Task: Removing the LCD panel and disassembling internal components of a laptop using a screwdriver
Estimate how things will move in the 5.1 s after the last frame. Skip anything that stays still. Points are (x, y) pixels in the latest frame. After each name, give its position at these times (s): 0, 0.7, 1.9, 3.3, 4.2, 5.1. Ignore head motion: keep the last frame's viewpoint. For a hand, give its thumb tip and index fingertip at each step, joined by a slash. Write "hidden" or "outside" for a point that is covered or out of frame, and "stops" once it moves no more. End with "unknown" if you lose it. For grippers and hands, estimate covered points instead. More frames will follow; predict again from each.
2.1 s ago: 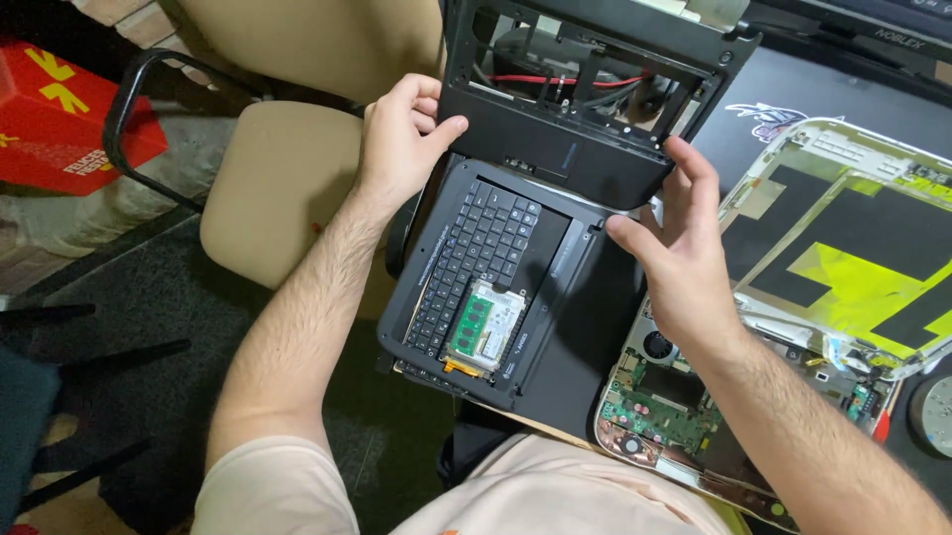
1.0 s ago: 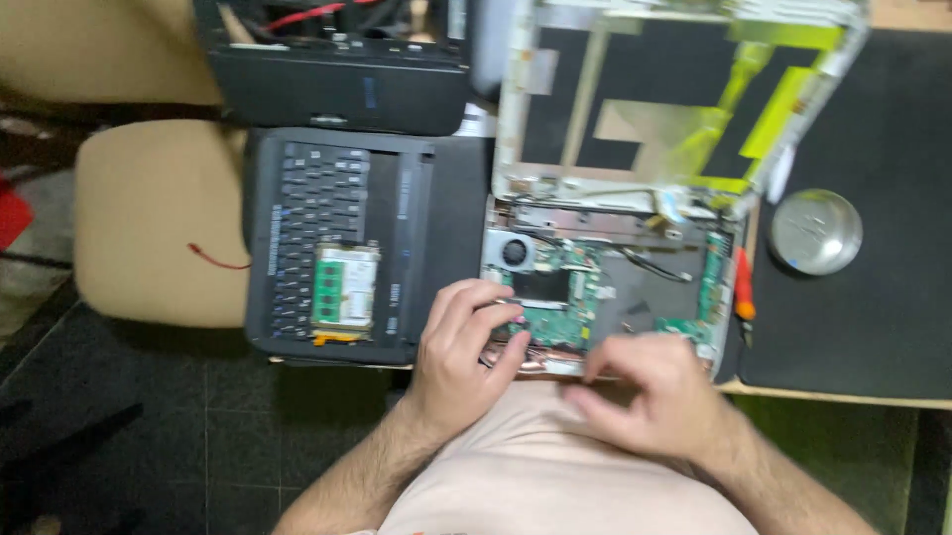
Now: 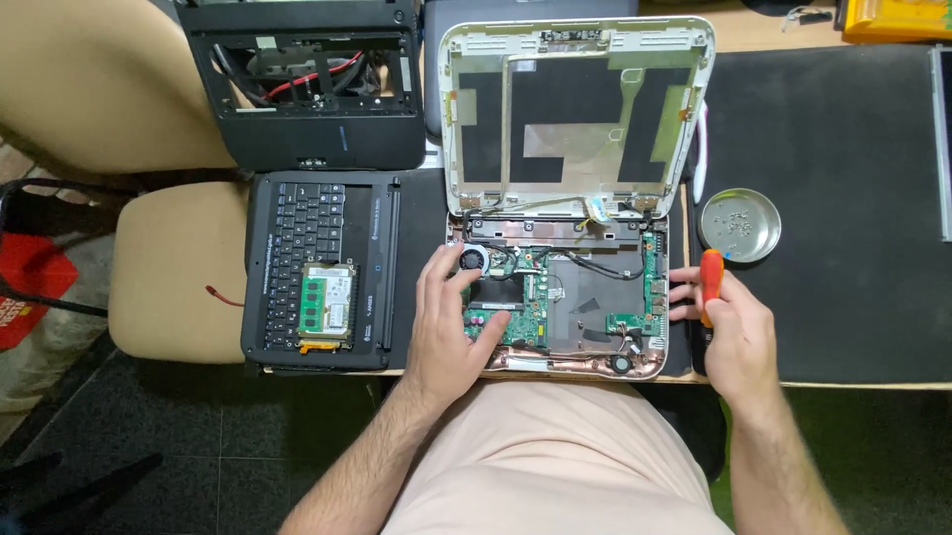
orange-handled screwdriver: (711, 288) (738, 292) (780, 297) hidden hidden hidden
left hand: (504, 309)/(479, 270) (521, 322)/(491, 275) (515, 315)/(495, 278) (619, 318)/(611, 317) (619, 321)/(607, 319) (610, 326)/(609, 318)
right hand: (714, 303)/(671, 282) (724, 300)/(708, 322) (744, 290)/(734, 286) (661, 324)/(660, 319) (653, 322)/(652, 320) (654, 324)/(655, 323)

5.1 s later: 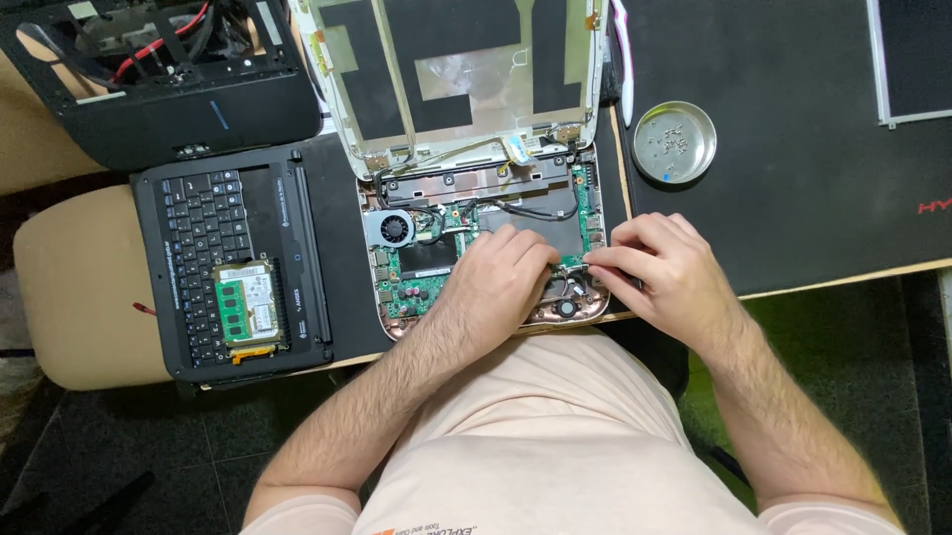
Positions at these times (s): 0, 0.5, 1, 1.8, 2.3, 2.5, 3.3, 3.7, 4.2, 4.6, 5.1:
left hand: (552, 270)/(549, 262) (552, 275)/(547, 272) (551, 273)/(546, 272) (551, 273)/(544, 274) (550, 281)/(548, 270) (561, 275)/(564, 268) stops
right hand: (593, 261)/(594, 259) (585, 267)/(586, 264) (578, 265)/(580, 265) (581, 266)/(582, 264) (606, 259)/(608, 257) stops

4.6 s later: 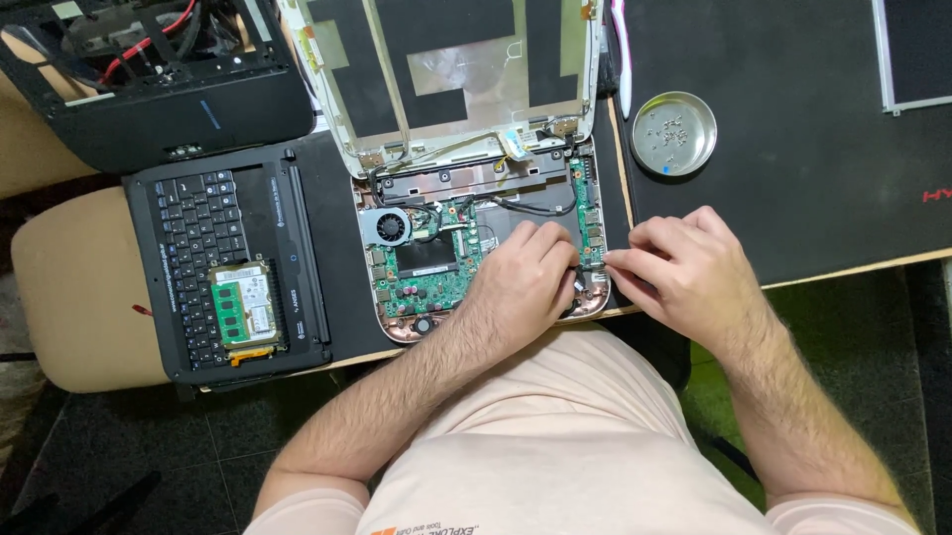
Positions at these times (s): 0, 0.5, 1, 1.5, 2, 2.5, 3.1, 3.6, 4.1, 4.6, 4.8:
orange-handled screwdriver: hidden hidden (634, 278) (609, 290) (610, 291) hidden hidden hidden (529, 315) (555, 337) (561, 336)
thin gray connector cable: hidden hidden hidden hidden (518, 298) hidden hidden hidden (467, 313) (493, 337) (521, 344)
left hand: (569, 270)/(567, 267) (570, 270)/(570, 266) (546, 272)/(563, 257) (546, 278)/(548, 269) (440, 275)/(456, 264) (452, 306)/(450, 302) (458, 308)/(453, 304) (459, 306)/(455, 304) (450, 311)/(449, 308) (481, 342)/(477, 345) (503, 346)/(503, 331)
right hand: (613, 261)/(616, 260) (611, 257)/(612, 258) (603, 280)/(606, 260) (595, 290)/(589, 270) (588, 297)/(586, 283) (492, 289)/(499, 295) (491, 286)/(491, 292) (486, 285)/(486, 291) (491, 313)/(498, 294) (529, 307)/(526, 303) (533, 296)/(512, 292)

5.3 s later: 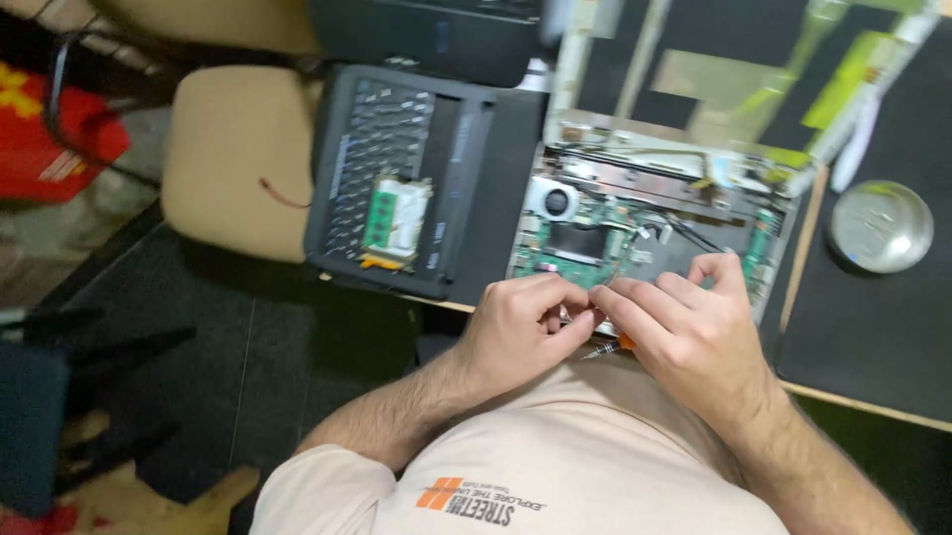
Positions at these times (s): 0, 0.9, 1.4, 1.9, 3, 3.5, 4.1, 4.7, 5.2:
orange-handled screwdriver: (622, 343) (568, 351) (686, 326) (828, 326) (855, 212) (847, 206) (833, 213) (842, 200) (842, 204)
thin gray connector cable: (580, 312) (456, 217) (438, 217) stops
left hand: (594, 310)/(586, 311) (442, 255)/(432, 262) (437, 251)/(425, 256) (622, 314)/(613, 314) (679, 306)/(685, 284) stops
right hand: (614, 300)/(597, 294) (537, 317)/(528, 312) (654, 347)/(688, 307) (797, 317)/(835, 307) (824, 204)/(908, 188) (812, 196)/(894, 183) (828, 203)/(879, 194) (912, 196)/(883, 154) (867, 197)/(882, 200)

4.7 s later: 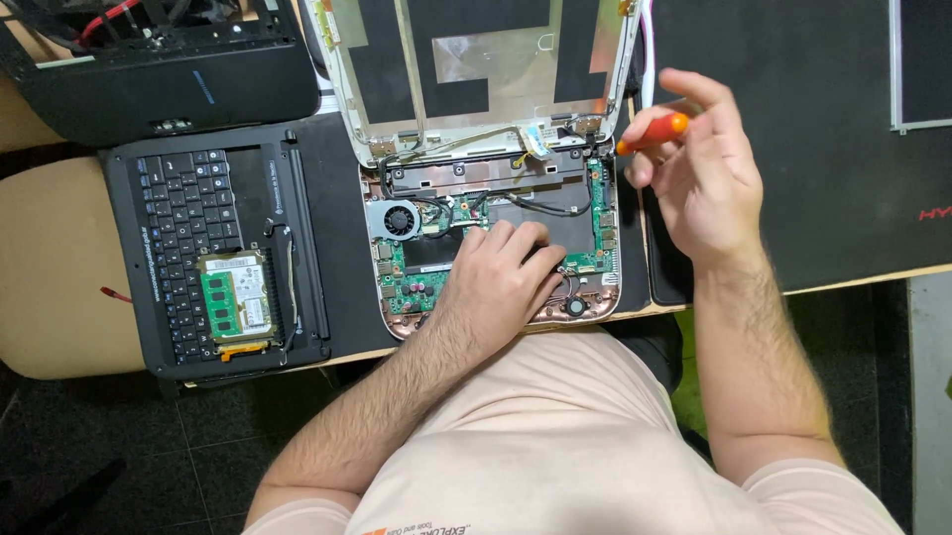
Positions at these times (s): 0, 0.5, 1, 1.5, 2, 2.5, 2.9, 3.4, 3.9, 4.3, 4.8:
right hand: (697, 117)/(668, 81) (662, 130)/(680, 124) (674, 128)/(661, 115) (655, 136)/(644, 122) (660, 147)/(639, 116) (672, 121)/(654, 116) (675, 119)/(647, 111) (680, 122)/(650, 92) (623, 140)/(634, 120) (625, 137)/(634, 128) (624, 139)/(633, 131)

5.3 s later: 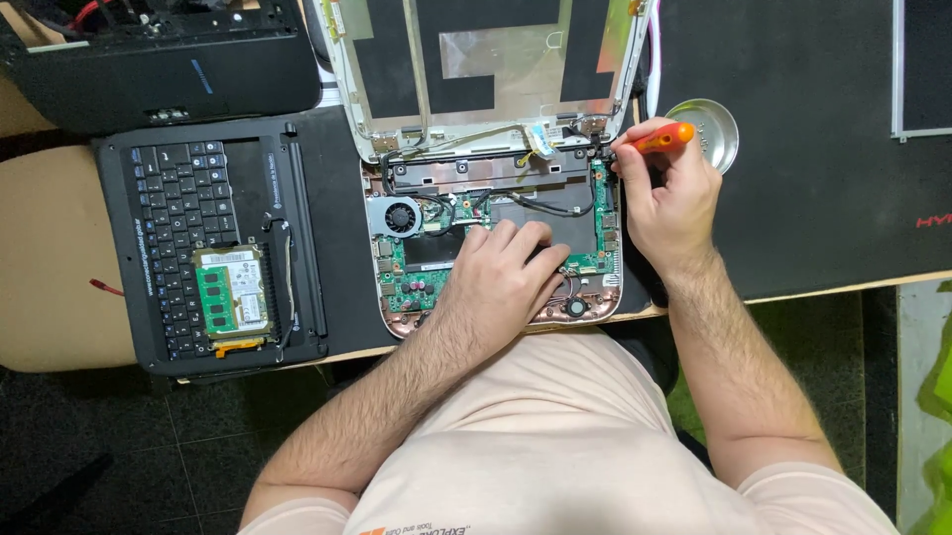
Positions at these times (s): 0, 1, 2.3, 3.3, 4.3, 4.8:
orange-handled screwdriver: (654, 140) (622, 255) (612, 277) (613, 277) (610, 277) (611, 284)
right hand: (628, 142)/(637, 134) (594, 264)/(646, 226) (589, 274)/(632, 262) (606, 297)/(644, 265) (640, 272)/(597, 268) (609, 309)/(622, 258)

